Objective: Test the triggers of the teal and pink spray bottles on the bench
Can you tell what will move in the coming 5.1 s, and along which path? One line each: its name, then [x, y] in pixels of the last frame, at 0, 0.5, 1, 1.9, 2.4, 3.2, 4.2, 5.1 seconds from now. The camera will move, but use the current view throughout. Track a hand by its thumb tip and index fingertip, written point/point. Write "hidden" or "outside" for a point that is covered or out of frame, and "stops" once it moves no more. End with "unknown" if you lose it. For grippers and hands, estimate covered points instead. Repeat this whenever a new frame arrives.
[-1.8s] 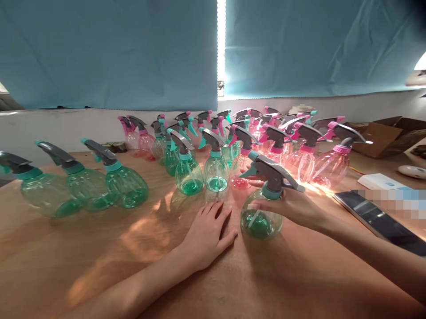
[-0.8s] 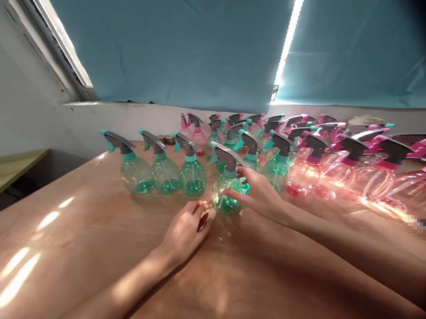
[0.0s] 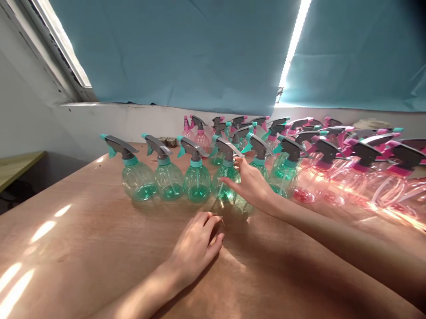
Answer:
green spray bottle with teal trigger: [259, 167] [259, 167] [256, 174] [308, 228] [373, 244] hidden [389, 228] [379, 228]
left hand: [219, 233]/[224, 224] [221, 236]/[228, 224] [226, 232]/[231, 223] [311, 260]/[290, 205] [370, 284]/[336, 215] [303, 245]/[294, 215] [298, 237]/[293, 217] [297, 235]/[292, 217]
right hand: [222, 178]/[230, 162] [268, 181]/[273, 170] [250, 173]/[260, 161] [325, 242]/[313, 221] [369, 223]/[347, 202] unknown

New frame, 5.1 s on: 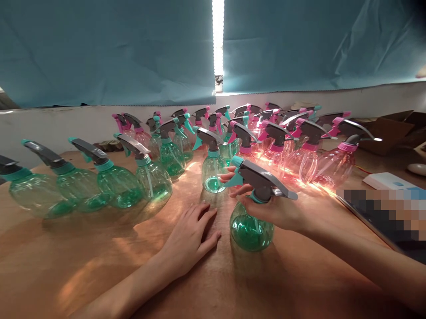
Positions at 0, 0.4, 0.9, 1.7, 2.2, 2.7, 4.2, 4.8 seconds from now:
right hand: [240, 198]/[221, 186] [241, 196]/[232, 202] [242, 198]/[227, 198] [254, 201]/[241, 194] [241, 197]/[231, 198] [236, 196]/[222, 185] [236, 203]/[229, 200] [239, 201]/[234, 198]

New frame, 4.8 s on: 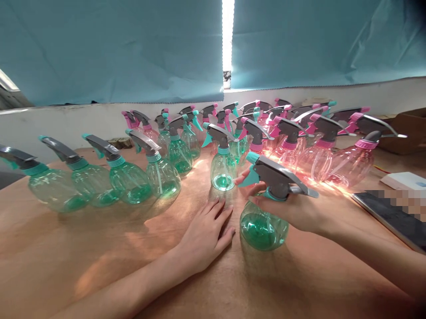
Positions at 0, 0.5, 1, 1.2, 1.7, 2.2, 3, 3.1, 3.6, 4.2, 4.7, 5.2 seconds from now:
right hand: [253, 198]/[248, 194] [254, 196]/[250, 195] [246, 193]/[240, 190] [245, 193]/[242, 194] [246, 192]/[235, 182] [247, 193]/[232, 171] [249, 193]/[233, 178] [250, 193]/[232, 175] [257, 198]/[243, 189] [257, 197]/[242, 191] [247, 190]/[235, 184] [249, 192]/[232, 172]

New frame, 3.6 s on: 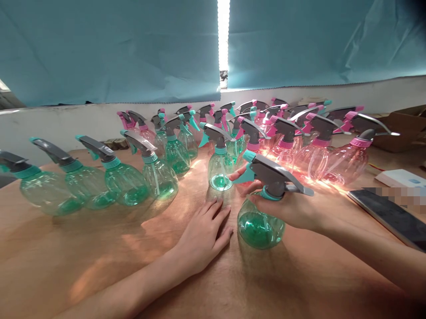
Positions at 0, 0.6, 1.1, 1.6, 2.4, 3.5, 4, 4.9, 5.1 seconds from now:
green spray bottle with teal trigger: [262, 216] [265, 217] [263, 215] [262, 215] [262, 215] [265, 216] [263, 216] [254, 217] [230, 205]
left hand: [232, 229]/[232, 208] [231, 229]/[230, 207] [231, 229]/[231, 208] [231, 228]/[231, 207] [231, 229]/[231, 208] [231, 228]/[231, 208] [231, 227]/[231, 208] [219, 235]/[221, 215] [199, 241]/[204, 219]
right hand: [255, 198]/[240, 190] [255, 197]/[239, 191] [244, 190]/[232, 184] [247, 192]/[229, 172] [247, 192]/[230, 172] [257, 197]/[243, 193] [248, 195]/[229, 178] [247, 226]/[254, 199] [222, 218]/[231, 191]

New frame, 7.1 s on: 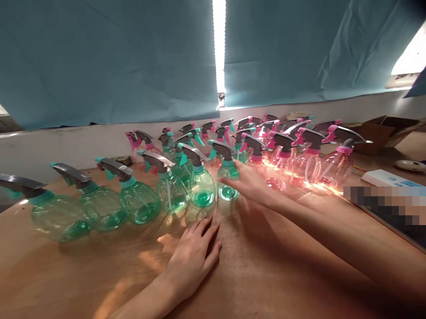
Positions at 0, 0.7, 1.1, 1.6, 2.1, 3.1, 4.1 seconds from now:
clear green spray bottle with teal trigger: [228, 177] [259, 206] [278, 223] [281, 226] [287, 208] [287, 207] [289, 209]
left hand: [217, 243]/[220, 225] [258, 235]/[246, 206] [282, 254]/[264, 206] [285, 262]/[262, 210] [259, 235]/[255, 212] [253, 228]/[248, 211] [252, 228]/[249, 211]
right hand: [220, 179]/[231, 161] [255, 214]/[260, 189] [283, 226]/[273, 204] [276, 208]/[251, 189] [277, 193]/[256, 177] [277, 195]/[252, 173] [274, 195]/[255, 175]

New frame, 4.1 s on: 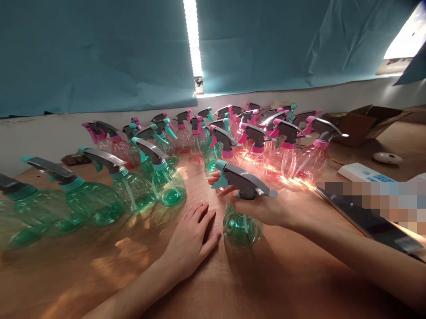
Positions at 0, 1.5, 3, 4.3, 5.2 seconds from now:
right hand: [230, 201]/[209, 180] [231, 202]/[209, 192] [232, 203]/[207, 178] [228, 202]/[207, 179] [230, 203]/[224, 210]

